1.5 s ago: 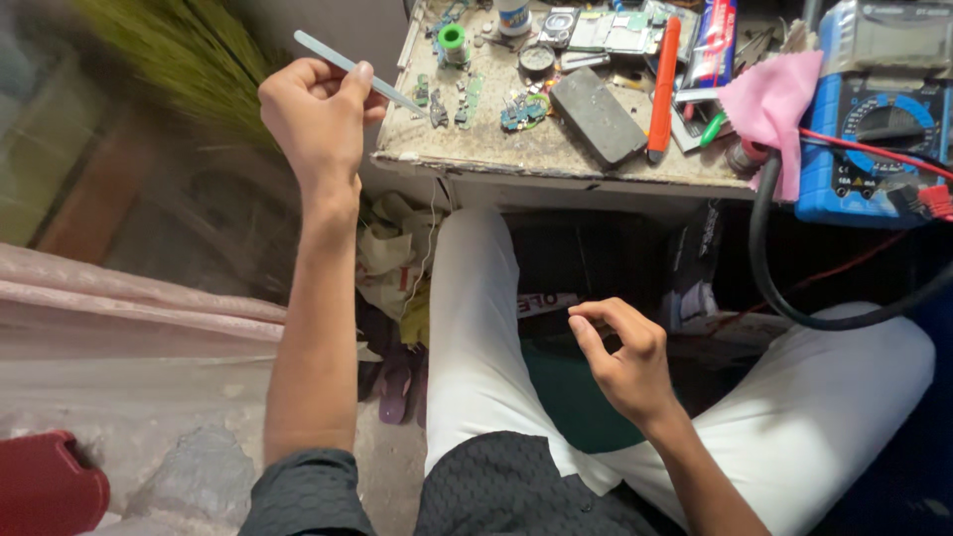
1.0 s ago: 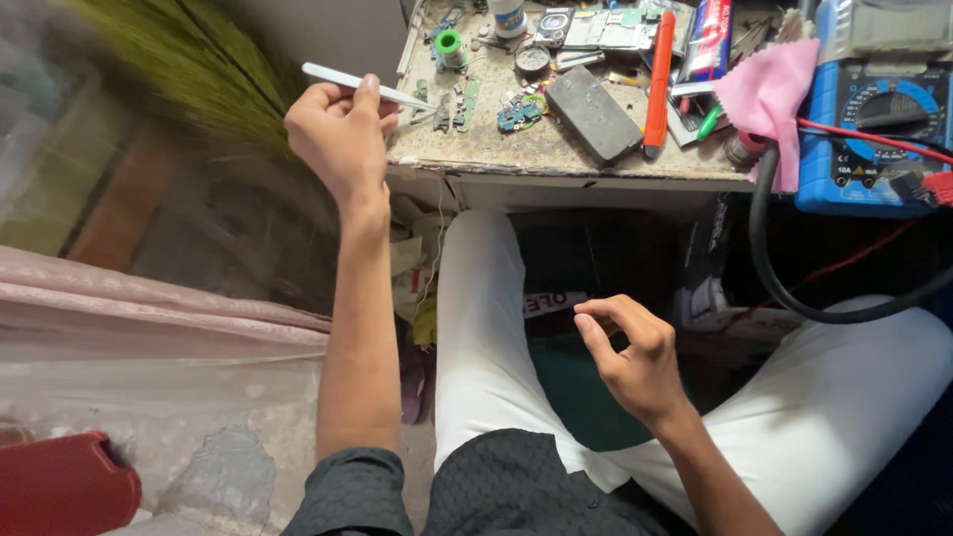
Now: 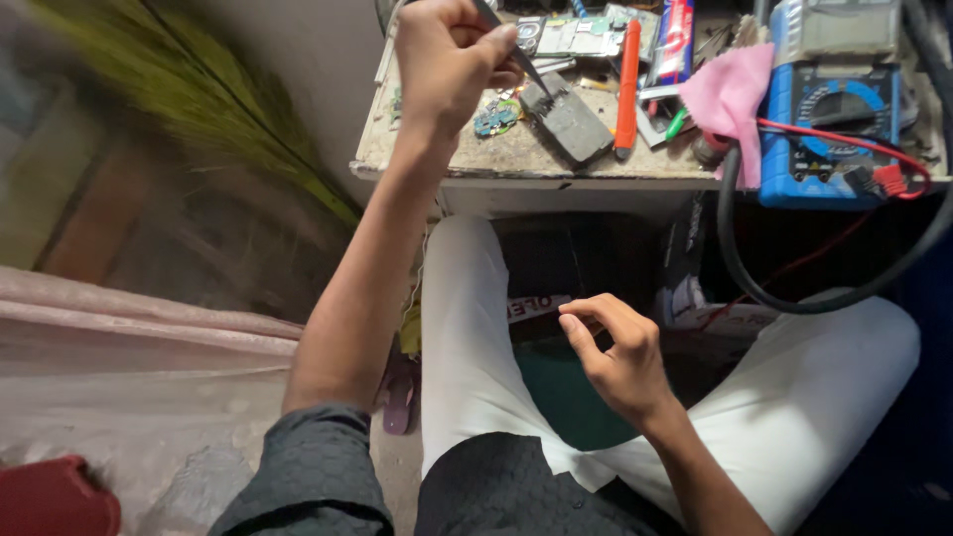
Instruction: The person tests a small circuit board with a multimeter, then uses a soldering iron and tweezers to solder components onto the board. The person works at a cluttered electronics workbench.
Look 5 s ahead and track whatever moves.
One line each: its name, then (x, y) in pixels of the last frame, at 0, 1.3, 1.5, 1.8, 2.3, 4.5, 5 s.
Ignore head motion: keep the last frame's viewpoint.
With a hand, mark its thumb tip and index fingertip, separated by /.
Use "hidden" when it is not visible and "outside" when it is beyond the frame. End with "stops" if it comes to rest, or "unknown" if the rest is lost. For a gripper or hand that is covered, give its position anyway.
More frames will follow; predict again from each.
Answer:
metal tweezers: (515, 52) (408, 88) (429, 79) (442, 97) stops
left hand: (511, 28)/(509, 35) (392, 117)/(396, 106) (408, 105)/(414, 97) (443, 88)/(445, 81) (450, 88)/(442, 81) unknown
right hand: (567, 319)/(567, 309) (556, 328)/(557, 318) (552, 332)/(553, 322) (552, 340)/(553, 328) (556, 345)/(560, 336) unknown

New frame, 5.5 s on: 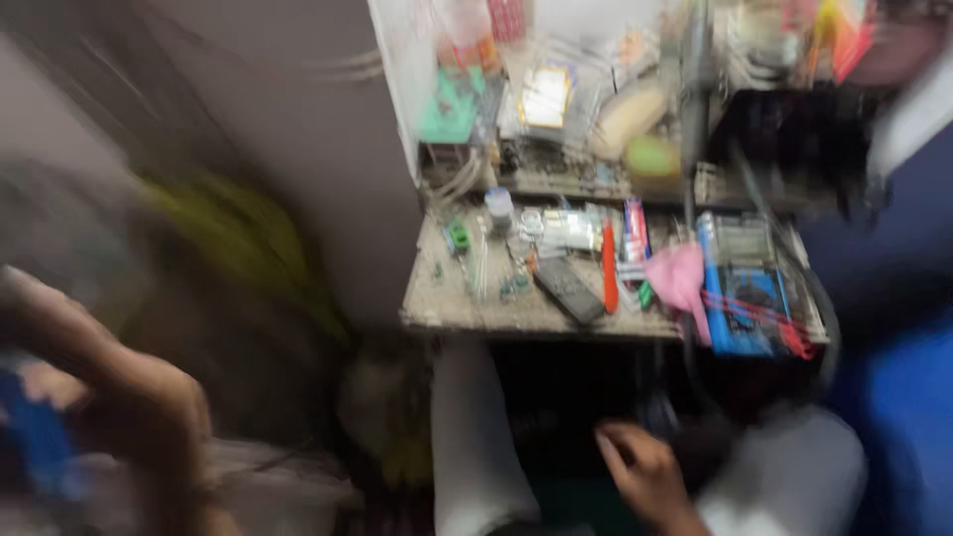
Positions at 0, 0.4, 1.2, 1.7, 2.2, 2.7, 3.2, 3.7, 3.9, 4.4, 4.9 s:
metal tweezers: (482, 265) (482, 265) (482, 265) (483, 244) (514, 238) (529, 237) (547, 244) (552, 242) (552, 247) (562, 246) (564, 243)
blue soldering iron: hidden (584, 449) (664, 374) (659, 388) (649, 387) (636, 378) (631, 377) (633, 382) (633, 385) (636, 389) (639, 361)
right hand: (587, 438)/(590, 430) (559, 452)/(576, 417) (644, 362)/(659, 338) (638, 377)/(656, 354) (627, 374)/(644, 352) (616, 372)/(630, 348) (612, 373)/(627, 350) (612, 375)/(628, 352) (612, 378)/(627, 355) (615, 384)/(628, 359) (614, 347)/(627, 326)

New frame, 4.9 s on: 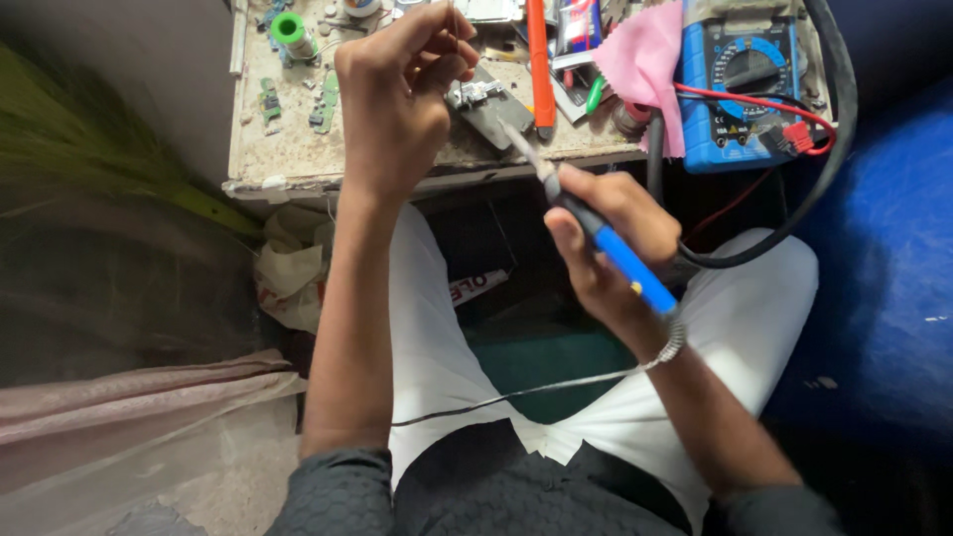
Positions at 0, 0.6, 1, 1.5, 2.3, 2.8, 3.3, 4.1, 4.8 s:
blue soldering iron: (587, 220) (587, 145) (588, 142) (594, 141) (589, 155) (605, 145) (584, 142) stops
right hand: (548, 205)/(567, 168) (552, 129)/(561, 110) (555, 130)/(559, 110) (561, 128)/(563, 107) (562, 133)/(566, 110) (571, 130)/(574, 106) (550, 124)/(559, 95) (544, 126)/(550, 96) (545, 122)/(551, 95)

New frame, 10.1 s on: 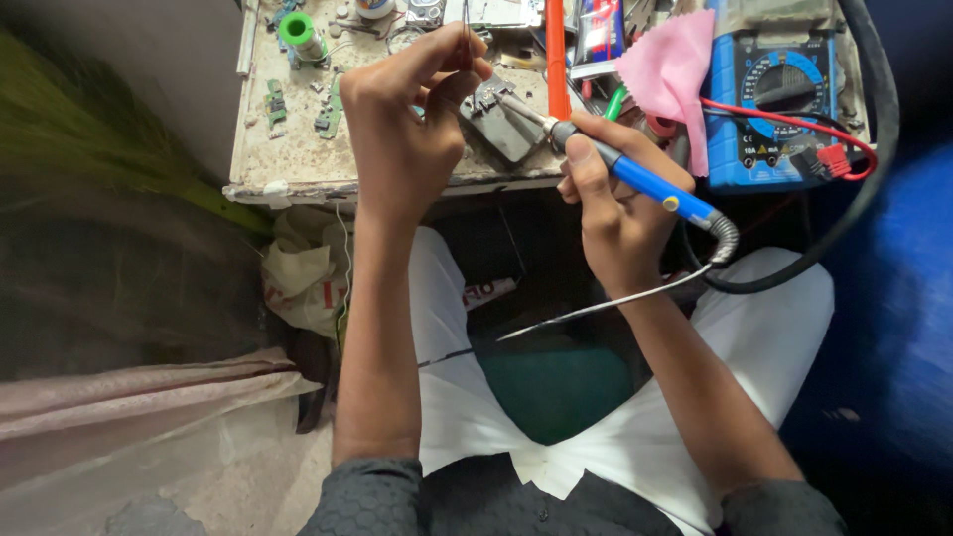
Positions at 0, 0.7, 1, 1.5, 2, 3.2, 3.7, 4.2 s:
metal tweezers: (468, 39) (478, 45) (477, 95) (498, 103) (513, 103) (511, 98) (506, 95) (503, 96)
blue soldering iron: (615, 161) (614, 175) (614, 194) (635, 211) (711, 296) (655, 271) (645, 251) (673, 268)
left hand: (466, 63)/(481, 42) (460, 77)/(470, 43) (458, 102)/(467, 66) (464, 122)/(471, 56) (463, 135)/(475, 68) (461, 140)/(468, 77) stops
right hand: (577, 144)/(575, 119) (581, 163)/(583, 155) (584, 183)/(594, 170) (608, 201)/(621, 192) (672, 267)/(652, 305) (666, 257)/(638, 303) (662, 241)/(621, 282) (680, 261)/(645, 298)

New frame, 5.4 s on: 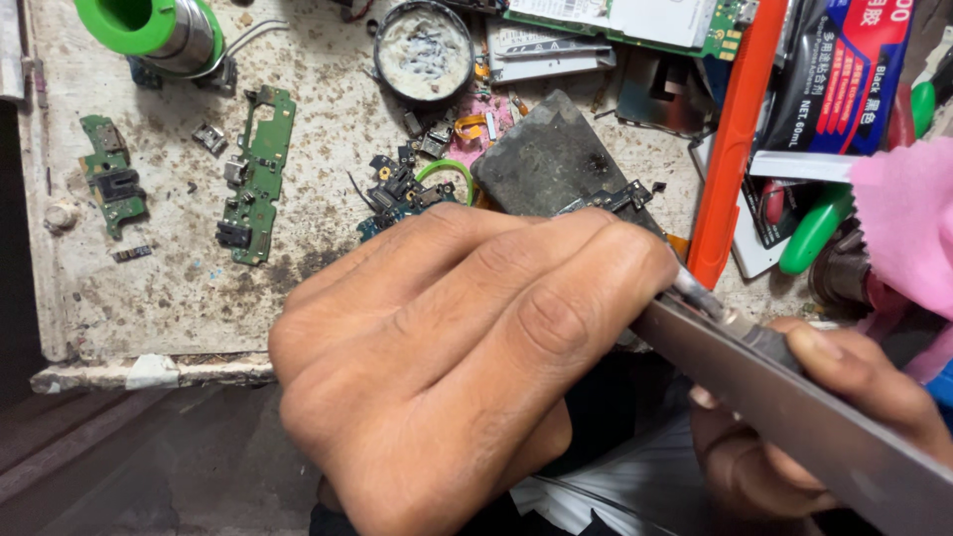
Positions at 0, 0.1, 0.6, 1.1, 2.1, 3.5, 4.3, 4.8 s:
metal tweezers: (767, 399) (765, 399) (763, 397) (758, 387) (766, 389) (783, 399) (775, 383) (765, 374)
blue soldering iron: (773, 347) (774, 347) (772, 345) (770, 341) (788, 348) (764, 335) (824, 385) hidden
left hand: (576, 343)/(629, 213) (572, 344)/(632, 208) (580, 342)/(640, 212) (577, 341)/(631, 210) (583, 341)/(632, 211) (585, 351)/(646, 206) (622, 365)/(676, 187) (604, 343)/(665, 185)
right hand: (816, 346)/(726, 389) (808, 334)/(719, 371) (811, 346)/(710, 393) (813, 339)/(716, 379) (795, 344)/(705, 389) (816, 348)/(732, 402) (836, 386)/(785, 366) (768, 456)/(739, 411)

